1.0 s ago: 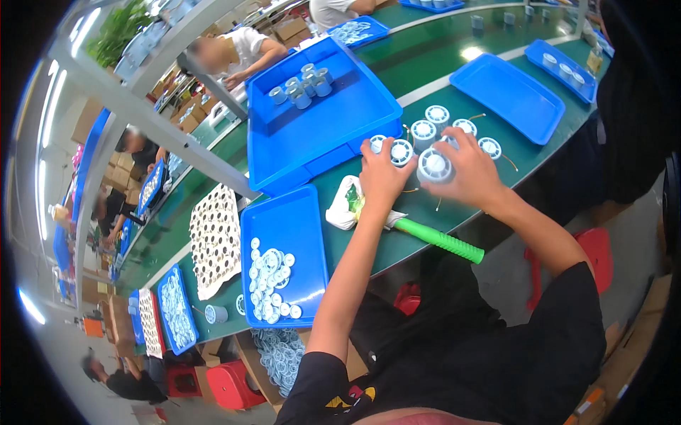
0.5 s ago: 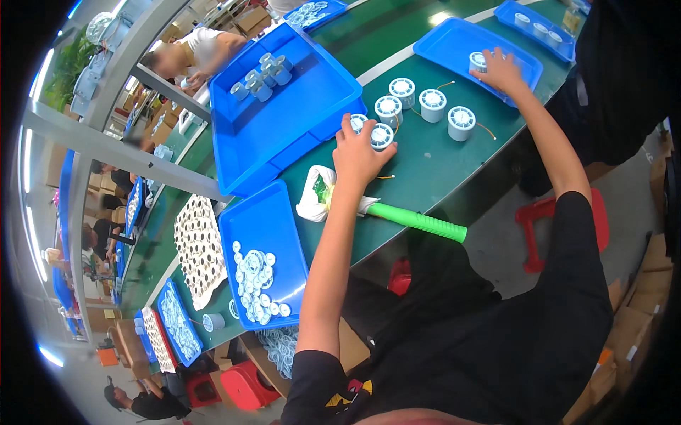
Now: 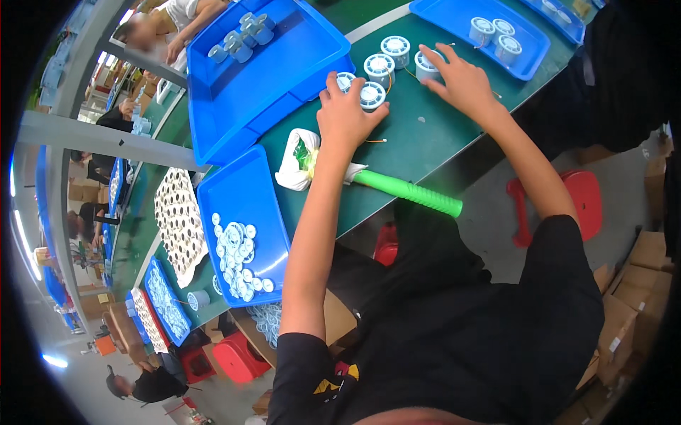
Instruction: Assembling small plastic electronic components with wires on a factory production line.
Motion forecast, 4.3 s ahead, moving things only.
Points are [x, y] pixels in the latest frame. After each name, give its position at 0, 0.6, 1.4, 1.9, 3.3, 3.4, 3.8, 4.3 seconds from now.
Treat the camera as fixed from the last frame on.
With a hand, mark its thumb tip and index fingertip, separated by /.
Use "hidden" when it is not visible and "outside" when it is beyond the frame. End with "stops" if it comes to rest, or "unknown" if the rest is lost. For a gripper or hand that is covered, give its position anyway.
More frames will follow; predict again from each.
light-blue cylindrical component: [428, 65] [479, 9] [450, 5] [450, 5] hidden hidden hidden hidden
light-blue cylindrical component: [379, 70] [379, 70] [423, 8] [502, 7] hidden hidden hidden hidden
light-blue cylindrical component: [370, 97] [393, 92] [362, 104] [375, 101] hidden hidden hidden hidden
light-blue cylindrical component: [344, 84] [366, 76] [336, 92] [351, 83] hidden hidden hidden hidden
green-handled mallet with wrapped head: [364, 177] [364, 177] [364, 177] [364, 177] [364, 177] [364, 177] [370, 157] [408, 110]
left hand: [382, 109]/[361, 83] [388, 110]/[369, 85] [381, 113]/[355, 91] [393, 109]/[368, 86] [409, 26]/[396, 9] [370, 50]/[355, 34] [283, 224]/[266, 206] [285, 325]/[292, 311]
right hand: [424, 85]/[423, 50] [449, 1]/outside [413, 39]/[424, 12] [484, 10]/[503, 0] [451, 91]/[454, 83] [417, 120]/[417, 98] [380, 154]/[357, 132] [406, 109]/[402, 79]

